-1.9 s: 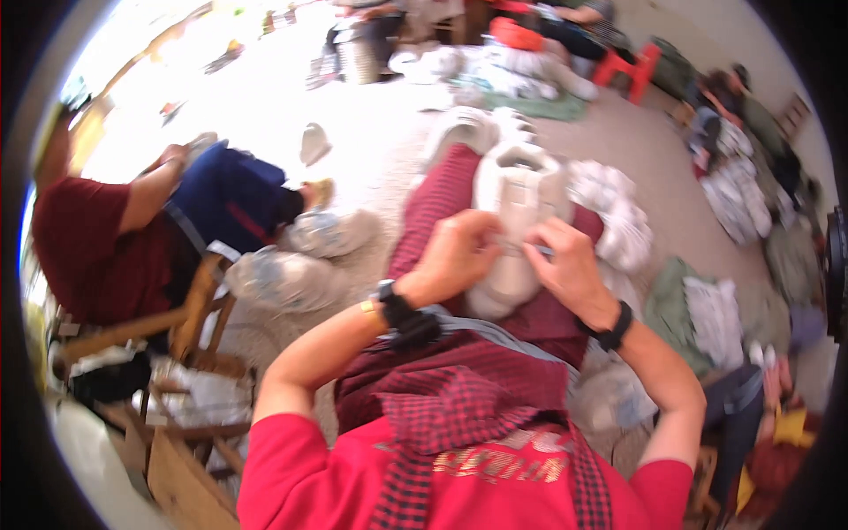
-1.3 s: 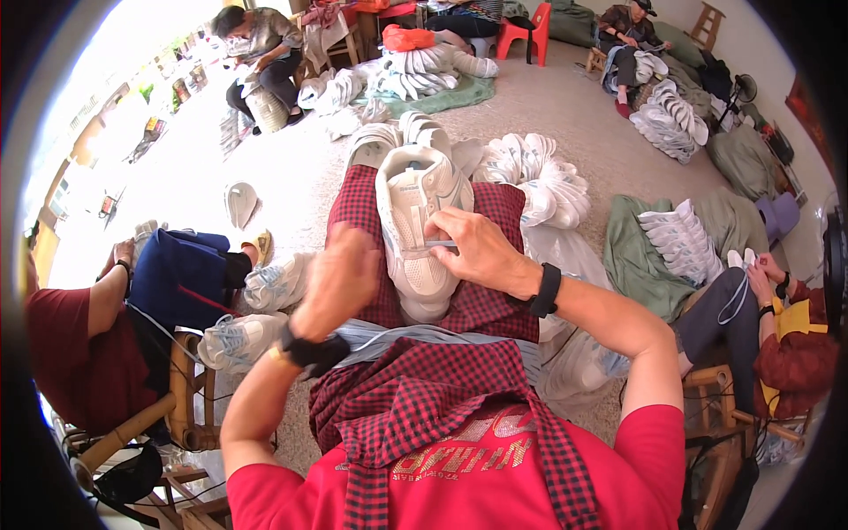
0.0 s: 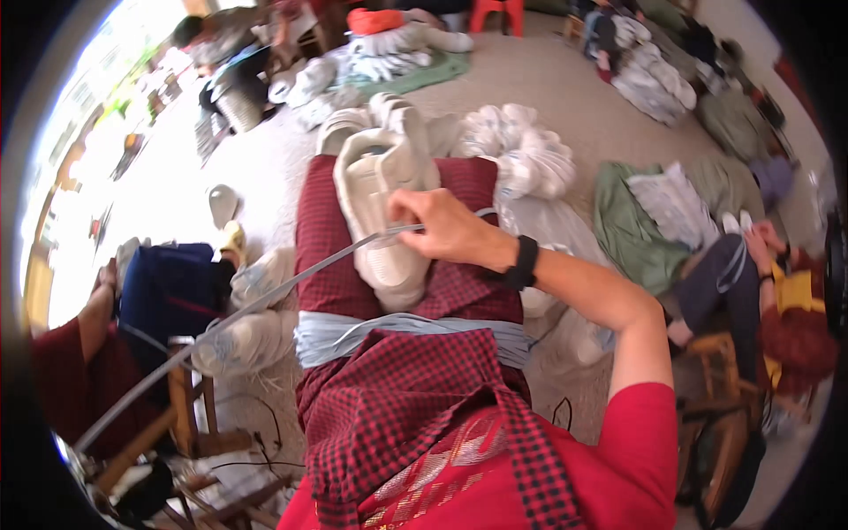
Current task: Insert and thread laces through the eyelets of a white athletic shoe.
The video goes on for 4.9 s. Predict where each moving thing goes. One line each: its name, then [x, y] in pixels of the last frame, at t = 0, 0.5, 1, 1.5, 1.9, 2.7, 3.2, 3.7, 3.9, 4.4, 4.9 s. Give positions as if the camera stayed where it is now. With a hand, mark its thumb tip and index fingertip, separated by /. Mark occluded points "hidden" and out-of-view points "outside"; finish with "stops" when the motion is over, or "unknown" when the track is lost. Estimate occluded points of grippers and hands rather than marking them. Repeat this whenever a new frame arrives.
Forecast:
light blue shoelace: [371, 238] [385, 235] [378, 227] [415, 192] [411, 199] [474, 230] [463, 238] [493, 251] [490, 263] [405, 240] [396, 235]
left hand: [133, 262]/[124, 258] [360, 241]/[352, 228] [317, 233]/[313, 242] [307, 217]/[306, 224] [298, 210]/[294, 209] [336, 204]/[331, 195] [322, 237]/[321, 228] [329, 236]/[330, 231] [322, 239]/[324, 235] [338, 234]/[339, 230] [332, 237]/[335, 233]
right hand: [404, 233]/[399, 215] [413, 233]/[417, 220] [436, 224]/[449, 226] [539, 189]/[520, 199] [503, 225]/[496, 231] [507, 263]/[502, 260] [506, 287]/[503, 279] [548, 269]/[547, 266] [532, 284]/[530, 280] [479, 256]/[484, 219] [451, 236]/[445, 226]

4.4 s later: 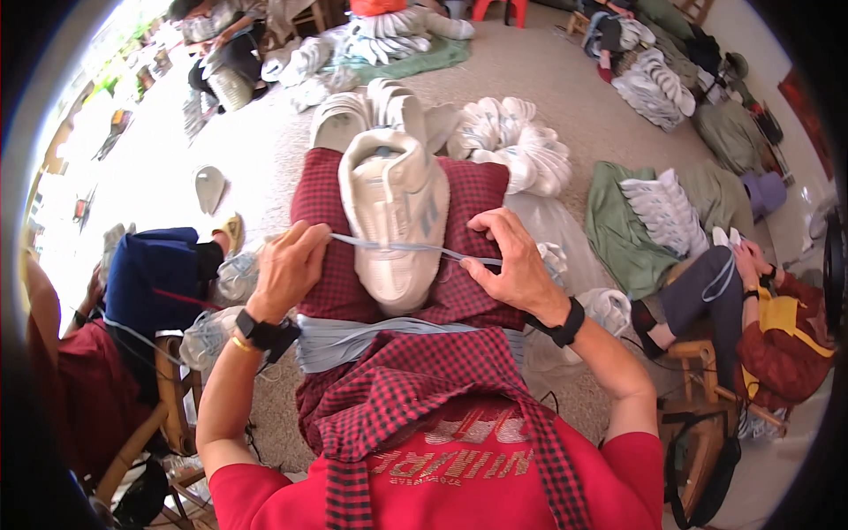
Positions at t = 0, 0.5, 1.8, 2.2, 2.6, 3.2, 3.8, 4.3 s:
light blue shoelace: [395, 246] [386, 241] [427, 246] [476, 276] [478, 295] [387, 255] [389, 245] [397, 243]
left hand: [325, 239]/[325, 234] [318, 242]/[321, 237] [214, 220]/[215, 204] [199, 179]/[199, 157] [222, 125]/[223, 100] [202, 229]/[208, 200] [361, 240]/[363, 232] [368, 250]/[369, 245]
right hand: [470, 263]/[476, 226] [442, 243]/[436, 232] [695, 273]/[694, 272] [745, 323]/[744, 320] [750, 361]/[749, 356] [630, 199]/[627, 186] [413, 235]/[418, 230] [427, 236]/[425, 228]

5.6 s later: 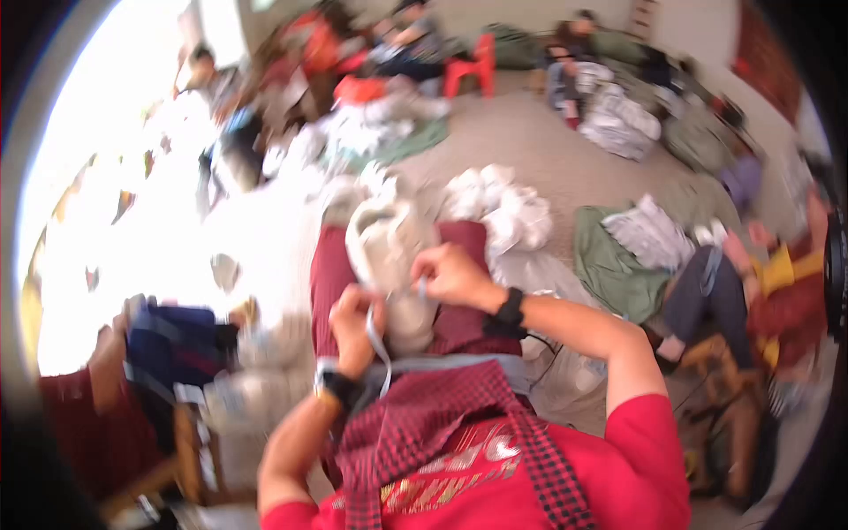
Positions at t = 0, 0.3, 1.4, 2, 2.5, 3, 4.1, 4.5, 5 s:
light blue shoelace: [387, 325] [378, 333] [409, 304] [403, 299] [399, 295] [398, 307] [385, 300] [397, 292] [380, 289]
white athletic shoe: [395, 268] [394, 282] [399, 286] [400, 287] [397, 283] [396, 289] [395, 286] [405, 288] [397, 287]
left hand: [383, 298]/[376, 303] [372, 309]/[377, 300] [367, 310]/[372, 295] [380, 303]/[386, 295] [377, 305]/[384, 297] [381, 299]/[373, 299] [364, 268]/[372, 263] [373, 258]/[379, 257] [371, 256]/[379, 255]
right hand: [419, 286]/[418, 278] [401, 292]/[386, 278] [416, 305]/[398, 281] [425, 297]/[414, 283] [418, 283]/[416, 273] [417, 288]/[414, 280] [409, 290]/[412, 286] [394, 258]/[404, 259] [379, 218]/[380, 229]

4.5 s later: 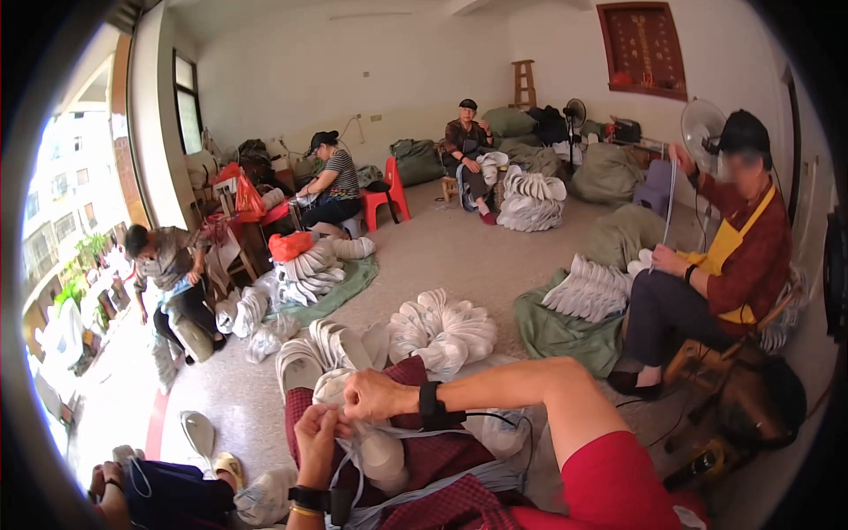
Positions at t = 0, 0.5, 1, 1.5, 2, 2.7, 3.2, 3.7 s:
left hand: [327, 411]/[332, 409] [325, 410]/[331, 407] [316, 406]/[329, 395] [324, 407]/[331, 407] [331, 419]/[338, 423] [122, 290]/[130, 312] unknown
right hand: [345, 407]/[355, 404] [320, 379]/[324, 387] [333, 384]/[329, 388] [334, 401]/[340, 398] [340, 410]/[326, 391] [347, 412]/[333, 403] [372, 417]/[359, 402] [317, 371]/[324, 386]

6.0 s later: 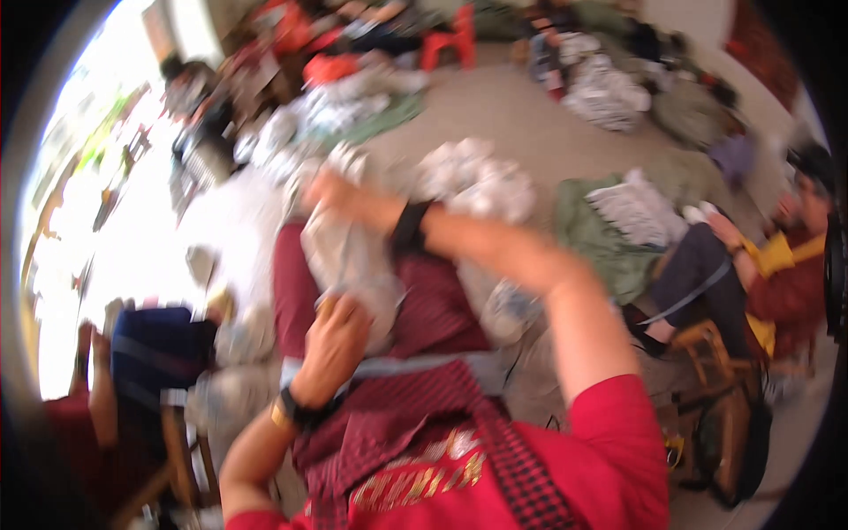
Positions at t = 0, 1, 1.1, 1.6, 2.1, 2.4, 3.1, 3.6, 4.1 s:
light blue shoelace: [347, 276] hidden hidden hidden [354, 270] [345, 268] [350, 224] [222, 201] hidden
white athletic shoe: [351, 265] [350, 282] [348, 278] [344, 281] [339, 277] [328, 293] stops
left hand: [362, 328]/[362, 321] [353, 284]/[342, 276] [331, 292]/[323, 288] [325, 294]/[320, 294] [366, 333]/[359, 310] [354, 320]/[346, 306] [342, 306]/[342, 297] [291, 263]/[323, 231] unknown
right hand: [300, 208]/[302, 205] [300, 222]/[308, 216] [294, 223]/[301, 218] [293, 216]/[303, 213] [333, 214]/[332, 211] [313, 218]/[323, 222] [290, 109]/[304, 114] unknown

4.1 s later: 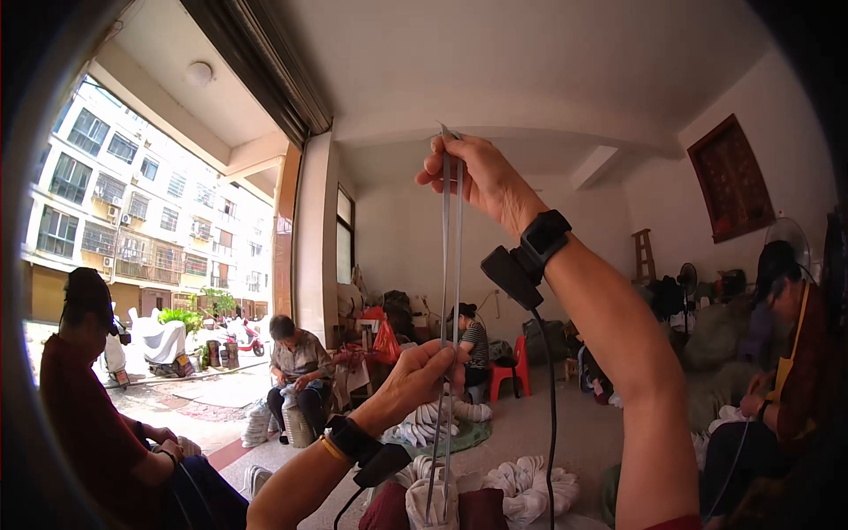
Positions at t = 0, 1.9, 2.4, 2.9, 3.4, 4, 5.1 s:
light blue shoelace: [452, 291] [454, 467] [439, 478] [442, 526] [433, 528] [446, 525] [438, 526]
left hand: [450, 346]/[466, 361] [436, 510]/[440, 502] [412, 509]/[406, 519] [277, 518]/[274, 513] [416, 519]/[410, 520] [415, 526]/[410, 527] [389, 526]/[389, 529]

